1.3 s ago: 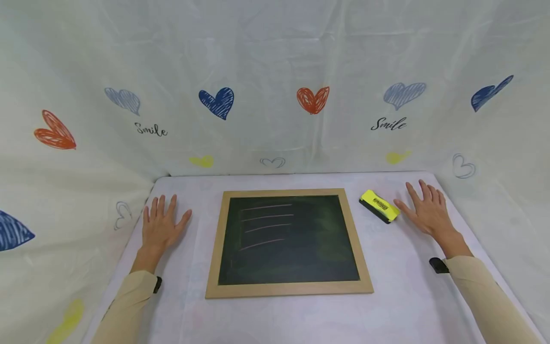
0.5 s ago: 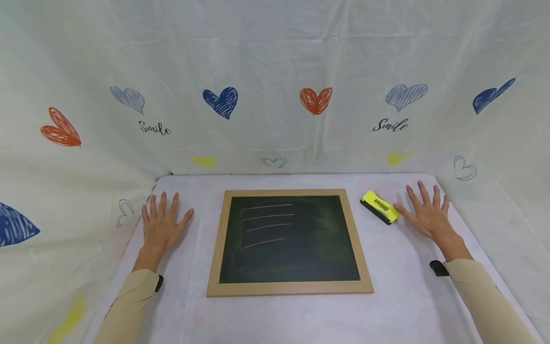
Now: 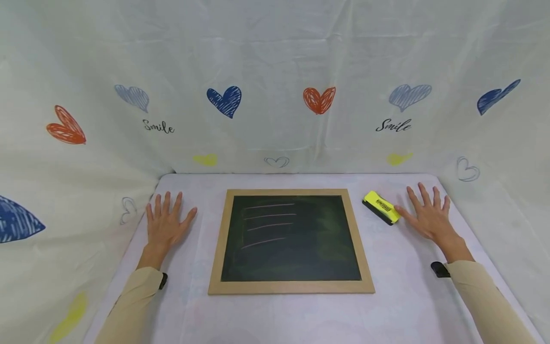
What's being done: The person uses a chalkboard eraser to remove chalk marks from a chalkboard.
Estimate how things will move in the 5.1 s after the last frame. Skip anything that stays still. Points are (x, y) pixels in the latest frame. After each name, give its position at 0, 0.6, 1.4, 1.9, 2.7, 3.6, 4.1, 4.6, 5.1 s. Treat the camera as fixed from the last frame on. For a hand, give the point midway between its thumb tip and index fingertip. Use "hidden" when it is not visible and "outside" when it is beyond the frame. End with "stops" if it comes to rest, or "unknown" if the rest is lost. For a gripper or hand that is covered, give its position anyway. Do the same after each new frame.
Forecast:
yellow and black chalkboard eraser: (382, 207) (382, 207) (382, 207) (382, 207) (379, 205) (379, 203) (376, 200) (368, 195) (356, 193)
left hand: (181, 203) (182, 201) (194, 204) (205, 207) (215, 216) stops
right hand: (403, 198) (404, 195) (390, 197) (381, 200) (375, 203) (376, 204) (373, 201) (365, 197) (352, 195)

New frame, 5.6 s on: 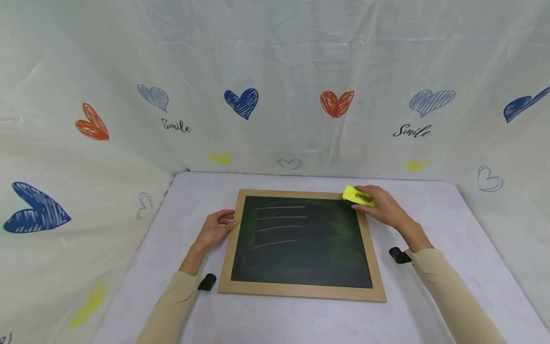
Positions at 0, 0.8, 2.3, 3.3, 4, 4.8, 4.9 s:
yellow and black chalkboard eraser: (360, 198) (344, 199) (322, 205) (320, 205) (312, 204) (301, 204) (299, 204)
right hand: (354, 199) (338, 201) (314, 206) (311, 207) (303, 207) (291, 207) (290, 207)

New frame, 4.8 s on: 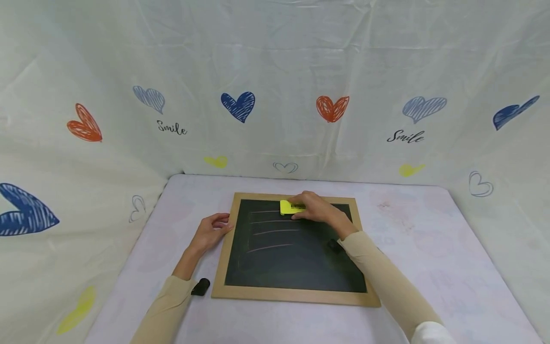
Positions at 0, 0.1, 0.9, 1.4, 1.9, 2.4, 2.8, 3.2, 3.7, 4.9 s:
yellow and black chalkboard eraser: (297, 207) (295, 207) (281, 208) (269, 209) (256, 210) (258, 209) (267, 208) (276, 207) (288, 207) (312, 207)
right hand: (287, 210) (285, 210) (272, 211) (259, 212) (248, 213) (249, 213) (259, 212) (267, 211) (279, 211) (305, 210)

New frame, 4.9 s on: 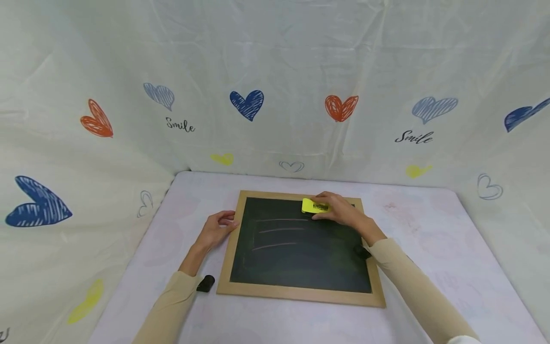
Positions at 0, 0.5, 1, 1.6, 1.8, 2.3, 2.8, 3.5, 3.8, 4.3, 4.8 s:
yellow and black chalkboard eraser: (318, 206) (326, 212) (328, 220) (325, 219) (323, 219) (317, 217) (310, 216) (300, 215) (296, 214) (288, 214) (276, 215)
right hand: (310, 209) (318, 214) (319, 224) (315, 224) (314, 223) (308, 221) (301, 219) (291, 218) (287, 218) (278, 218) (267, 219)

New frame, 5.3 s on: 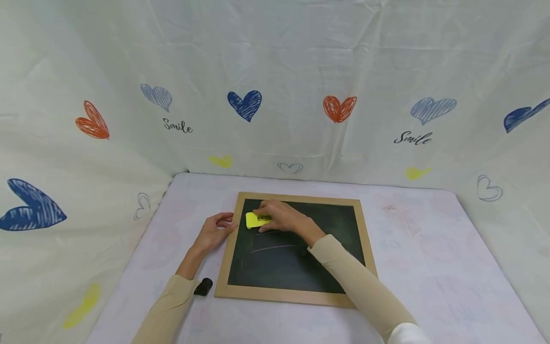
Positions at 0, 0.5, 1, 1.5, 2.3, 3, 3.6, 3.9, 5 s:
yellow and black chalkboard eraser: (262, 220) (268, 219) (283, 216) (297, 216) (315, 217) (322, 223) (323, 231) (320, 231) (307, 231)
right hand: (253, 224) (259, 222) (274, 220) (288, 219) (306, 221) (313, 225) (314, 236) (311, 236) (298, 235)

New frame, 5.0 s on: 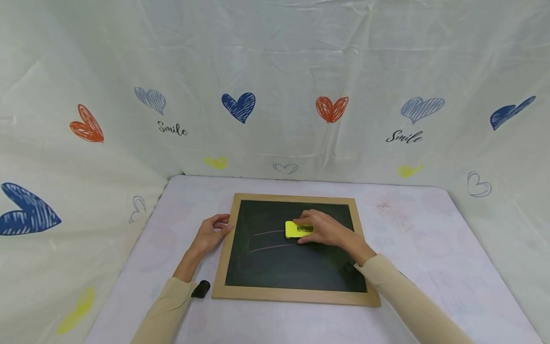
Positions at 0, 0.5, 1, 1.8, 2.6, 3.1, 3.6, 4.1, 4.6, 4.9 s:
yellow and black chalkboard eraser: (302, 230) (292, 230) (279, 230) (262, 233) (274, 230) (290, 228) (302, 228) (307, 231) (313, 237) (315, 244)
right hand: (294, 234) (283, 234) (270, 235) (253, 238) (265, 235) (281, 233) (293, 233) (297, 236) (305, 242) (307, 248)

